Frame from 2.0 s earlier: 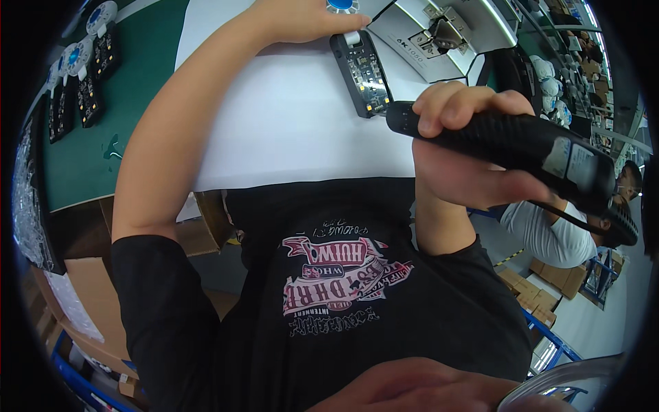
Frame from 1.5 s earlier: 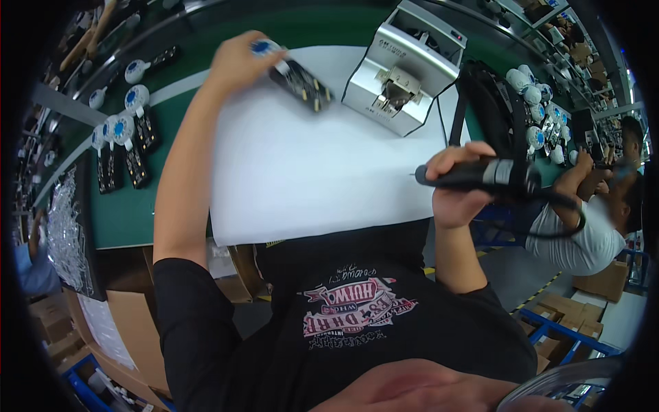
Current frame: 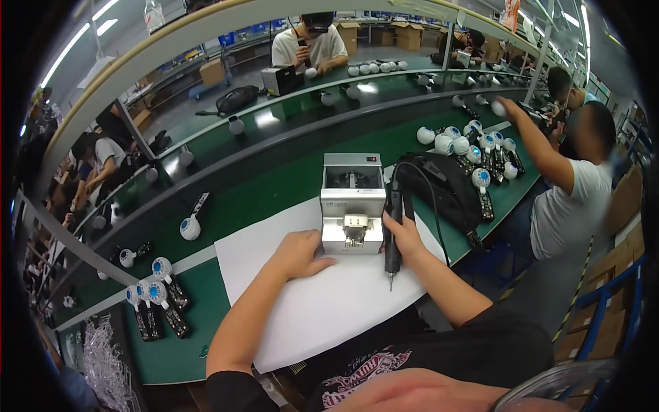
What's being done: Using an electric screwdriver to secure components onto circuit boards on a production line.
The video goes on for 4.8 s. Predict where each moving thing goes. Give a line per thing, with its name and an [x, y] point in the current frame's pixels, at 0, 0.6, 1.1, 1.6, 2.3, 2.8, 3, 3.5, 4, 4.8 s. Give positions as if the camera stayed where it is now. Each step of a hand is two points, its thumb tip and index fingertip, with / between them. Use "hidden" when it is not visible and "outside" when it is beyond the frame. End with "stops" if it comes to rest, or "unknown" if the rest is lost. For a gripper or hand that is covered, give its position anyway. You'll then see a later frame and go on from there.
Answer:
black electric screwdriver: [393, 229] [432, 230] [401, 246] [434, 242] [413, 198] [404, 204] [393, 218] [394, 226] [396, 229] [368, 232]
handheld fan with exposed circuit board: [170, 283] [170, 283] [176, 278] [182, 273] [328, 278] [330, 286] [326, 276] [326, 277] [326, 277] [336, 275]
left hand: [332, 262]/[317, 246] [262, 246]/[250, 240] [174, 261]/[156, 257] [182, 252]/[166, 238] [327, 263]/[314, 240] [347, 271]/[332, 247] [357, 280]/[346, 262] [350, 277]/[346, 266] [352, 280]/[346, 265] [326, 264]/[316, 238]
right hand: [383, 213]/[382, 223] [413, 238]/[413, 225] [388, 268]/[391, 244] [442, 252]/[416, 221] [470, 178]/[410, 162] [454, 176]/[395, 171] [443, 188]/[382, 186] [444, 204]/[385, 195] [447, 212]/[388, 198] [417, 225]/[349, 205]

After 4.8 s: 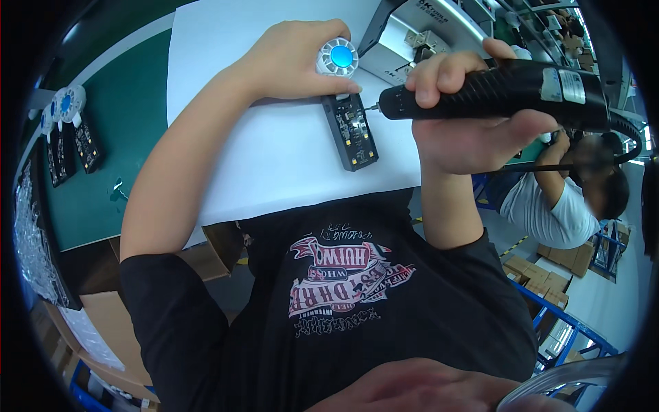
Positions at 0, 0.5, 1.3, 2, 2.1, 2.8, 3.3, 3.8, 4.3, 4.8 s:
black electric screwdriver: [489, 93] [479, 87] [504, 97] [465, 67] [471, 64] [507, 130] [494, 127] [495, 127] [543, 104] [497, 123]
handheld fan with exposed circuit board: [346, 107] [346, 111] [344, 100] [348, 101] [347, 98] [344, 92] [344, 94] [343, 94] [349, 90] [344, 85]
left hand: [342, 85]/[344, 44] [349, 86]/[348, 48] [341, 74]/[330, 38] [346, 76]/[337, 39] [345, 77]/[334, 39] [335, 66]/[322, 29] [333, 64]/[318, 32] [332, 64]/[317, 33] [326, 68]/[315, 35] [331, 57]/[315, 22]
right hand: [555, 149]/[496, 39] [538, 141]/[471, 35] [567, 163]/[517, 37] [533, 123]/[440, 23] [544, 130]/[463, 28] [552, 191]/[507, 81] [538, 190]/[488, 82] [539, 189]/[485, 80] [565, 165]/[533, 54] [546, 200]/[488, 74]

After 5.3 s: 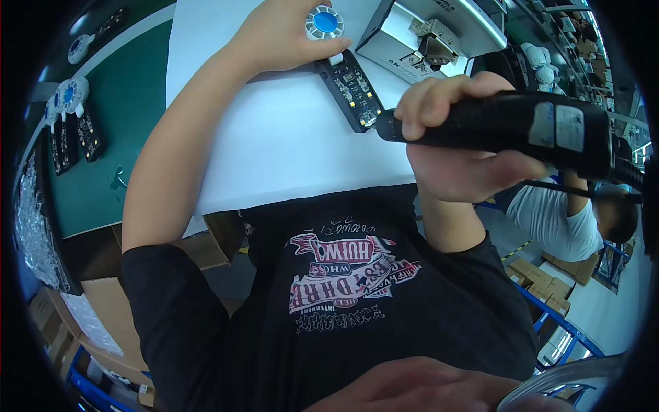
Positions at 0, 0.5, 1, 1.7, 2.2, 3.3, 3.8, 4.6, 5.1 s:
black electric screwdriver: [494, 124] [483, 143] [470, 140] [465, 139] [568, 106] [505, 81] [546, 77] [491, 89] [563, 106]
handheld fan with exposed circuit board: [343, 73] outside hidden hidden hidden hidden hidden hidden hidden
handheld fan with exposed circuit board: hidden outside outside outside [356, 73] [364, 93] stops
left hand: [338, 45]/[321, 16] outside outside outside [332, 48]/[314, 9] [361, 66]/[350, 24] [357, 69]/[338, 31] [365, 69]/[345, 29] [359, 68]/[339, 30]
right hand: [540, 188]/[477, 71] [522, 135]/[487, 115] [505, 129]/[471, 114] [502, 133]/[470, 100] [601, 147]/[563, 57] [549, 141]/[486, 29] [579, 150]/[552, 40] [552, 160]/[484, 33] [587, 171]/[565, 55]

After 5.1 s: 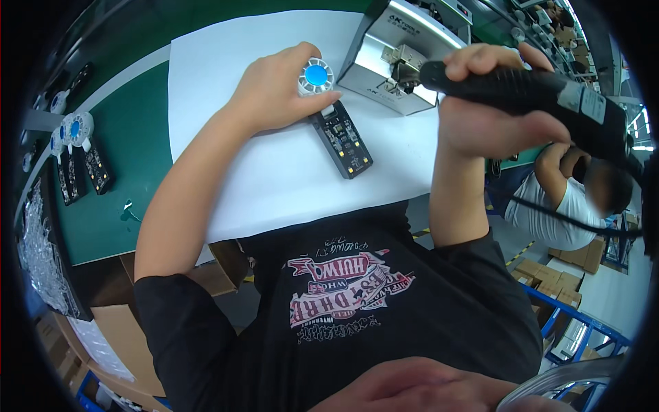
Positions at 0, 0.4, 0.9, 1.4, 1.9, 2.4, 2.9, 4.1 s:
black electric screwdriver: [520, 95] [483, 123] [468, 123] [503, 82] [463, 137] [456, 146] [449, 118] [446, 119]
handheld fan with exposed circuit board: [335, 121] [326, 105] [326, 104] [319, 109] [325, 104] [323, 105] [327, 106] [334, 106]
left hand: [334, 95]/[314, 60] [322, 80]/[299, 50] [321, 80]/[300, 49] [319, 83]/[298, 51] [322, 82]/[302, 49] [316, 78]/[295, 52] [320, 79]/[295, 54] [323, 80]/[299, 53]
right hand: [557, 152]/[513, 44] [544, 176]/[476, 76] [522, 169]/[451, 81] [542, 145]/[498, 44] [527, 190]/[453, 85] [520, 207]/[439, 104] [523, 181]/[411, 64] [540, 157]/[408, 63]

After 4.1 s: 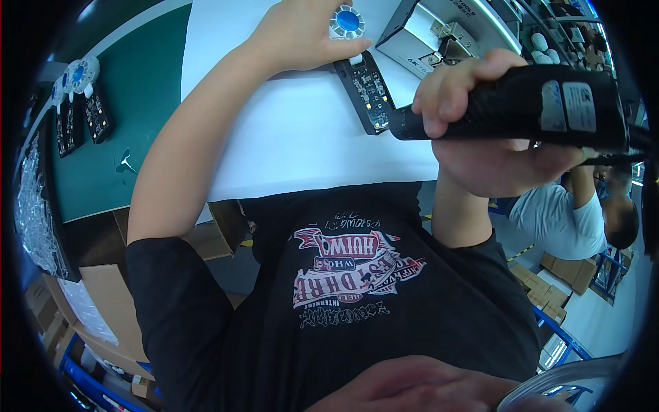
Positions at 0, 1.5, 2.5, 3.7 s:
black electric screwdriver: [507, 107] [511, 139] [524, 148] [576, 103]
handheld fan with exposed circuit board: [361, 74] [347, 65] outside outside
handheld fan with exposed circuit board: hidden hidden outside [366, 83]
left hand: [362, 42]/[338, 11] [347, 43]/[330, 8] outside [356, 57]/[357, 18]
right hand: [582, 169]/[482, 39] [566, 217]/[516, 89] [529, 178]/[502, 109] [607, 165]/[563, 48]

